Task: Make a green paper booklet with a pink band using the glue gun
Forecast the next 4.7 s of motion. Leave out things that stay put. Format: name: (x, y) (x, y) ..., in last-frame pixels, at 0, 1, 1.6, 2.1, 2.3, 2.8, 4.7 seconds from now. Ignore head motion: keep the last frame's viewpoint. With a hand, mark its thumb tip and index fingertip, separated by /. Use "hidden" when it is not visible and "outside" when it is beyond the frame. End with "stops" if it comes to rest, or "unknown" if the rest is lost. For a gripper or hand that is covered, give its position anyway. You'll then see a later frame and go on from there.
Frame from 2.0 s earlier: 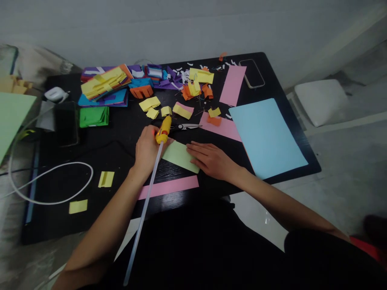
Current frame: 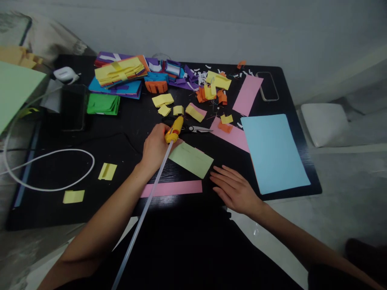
yellow hot glue gun: (175, 130) (171, 128) (160, 124) (154, 121) (156, 122) (157, 123) (181, 143)
light green folded paper booklet: (191, 160) (191, 160) (187, 157) (202, 150) (201, 155) (200, 156) (209, 148)
left hand: (179, 140)/(170, 134) (175, 138)/(167, 133) (166, 132)/(158, 128) (161, 128)/(154, 126) (162, 129)/(155, 126) (163, 130)/(155, 127) (185, 147)/(178, 147)
right hand: (214, 186)/(206, 178) (209, 183)/(201, 166) (194, 164)/(196, 147) (213, 161)/(208, 156) (207, 167)/(205, 159) (202, 168)/(202, 159) (216, 165)/(210, 158)

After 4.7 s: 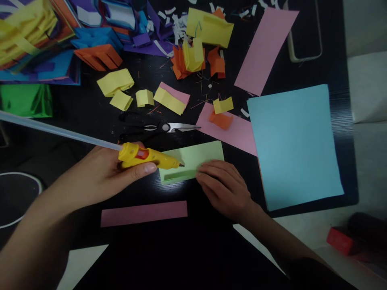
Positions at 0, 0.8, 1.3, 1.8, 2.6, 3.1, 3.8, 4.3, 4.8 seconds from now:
yellow hot glue gun: (147, 158) (106, 170) (115, 181) (123, 180) (137, 179) (134, 180) (131, 181) (149, 158) (104, 168)
left hand: (151, 166)/(145, 162) (116, 186)/(122, 173) (119, 187)/(127, 195) unknown
right hand: (204, 181)/(192, 176) (195, 181)/(179, 178) (177, 179)/(171, 171) (182, 181)/(175, 179) (182, 181)/(177, 177) (185, 181)/(175, 179) (181, 184)/(168, 176) (198, 179)/(188, 170) (199, 183)/(191, 168)

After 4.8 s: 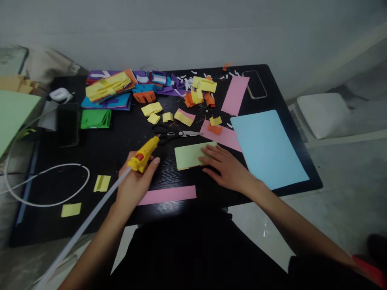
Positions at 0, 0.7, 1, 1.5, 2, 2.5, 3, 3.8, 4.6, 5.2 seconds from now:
yellow hot glue gun: (145, 154) (131, 160) (131, 160) (135, 162) (138, 161) (142, 165) (145, 173) (163, 175) (158, 174) (166, 174)
light green folded paper booklet: (195, 155) (194, 168) (202, 167) (199, 166) (194, 167) (197, 165) (194, 166) stops
left hand: (156, 158)/(151, 158) (142, 163)/(139, 164) (142, 163)/(139, 164) (145, 165)/(141, 164) (148, 164)/(143, 165) (150, 171)/(147, 169) (151, 179)/(151, 175) (168, 179)/(162, 183) (164, 178)/(158, 182) (171, 177)/(165, 182)
right hand: (204, 169)/(198, 159) (202, 177)/(187, 171) (201, 178)/(196, 163) (196, 176)/(193, 171) (197, 172)/(197, 157) (195, 171)/(205, 149) (189, 163)/(185, 163) stops

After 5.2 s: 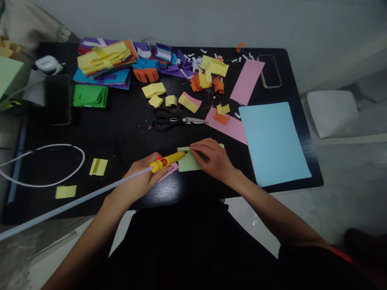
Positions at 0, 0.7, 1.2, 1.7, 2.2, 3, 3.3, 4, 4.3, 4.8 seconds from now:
yellow hot glue gun: (167, 161) (153, 165) (160, 146) (174, 139) (157, 140) (164, 164) (162, 164) (162, 164) (161, 164) (176, 163)
left hand: (173, 165)/(165, 170) (159, 170)/(156, 168) (166, 151)/(163, 152) (180, 147)/(172, 144) (168, 147)/(159, 145) (169, 169)/(165, 170) (166, 168)/(160, 169) (167, 167)/(158, 170) (164, 169)/(159, 170) (179, 169)/(176, 165)
right hand: (193, 151)/(188, 150) (194, 152)/(186, 151) (193, 160)/(182, 153) (210, 158)/(205, 152) (209, 159)/(206, 152) (192, 152)/(186, 151) (192, 152)/(187, 151) (192, 152)/(188, 151) (192, 151)/(187, 151) (209, 154)/(203, 149)

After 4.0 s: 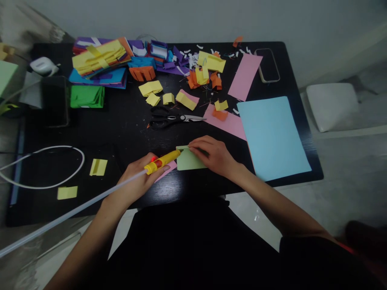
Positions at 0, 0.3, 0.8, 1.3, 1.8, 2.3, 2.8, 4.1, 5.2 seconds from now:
yellow hot glue gun: (162, 162) (160, 163) (175, 161) (193, 161) (199, 162) (180, 161) (143, 164) (125, 130) (125, 130)
light green folded paper booklet: (195, 158) (195, 158) (200, 156) (206, 155) (203, 153) (204, 154) (201, 154) (194, 155) (200, 155)
left hand: (167, 166)/(158, 168) (164, 167)/(159, 168) (179, 167)/(175, 163) (191, 167)/(187, 166) (189, 163)/(187, 165) (174, 166)/(172, 166) (148, 167)/(146, 160) (189, 169)/(185, 147) (190, 170)/(187, 144)
right hand: (192, 149)/(187, 148) (191, 149)/(186, 149) (209, 151)/(202, 146) (221, 151)/(216, 145) (223, 149)/(216, 146) (221, 149)/(213, 145) (199, 162)/(190, 152) (196, 169)/(197, 145) (204, 166)/(211, 142)

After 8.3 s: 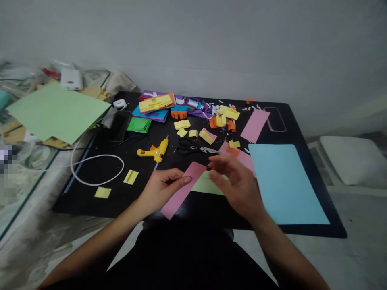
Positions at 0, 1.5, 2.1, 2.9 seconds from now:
long narrow pink paper strip: (183, 190) (206, 201) (205, 202) (211, 177)
left hand: (190, 179)/(187, 186) (199, 174)/(197, 173) (210, 175)/(206, 178) (181, 168)/(178, 170)
right hand: (205, 172)/(206, 163) (205, 179)/(205, 181) (212, 172)/(212, 175) (242, 178)/(240, 179)

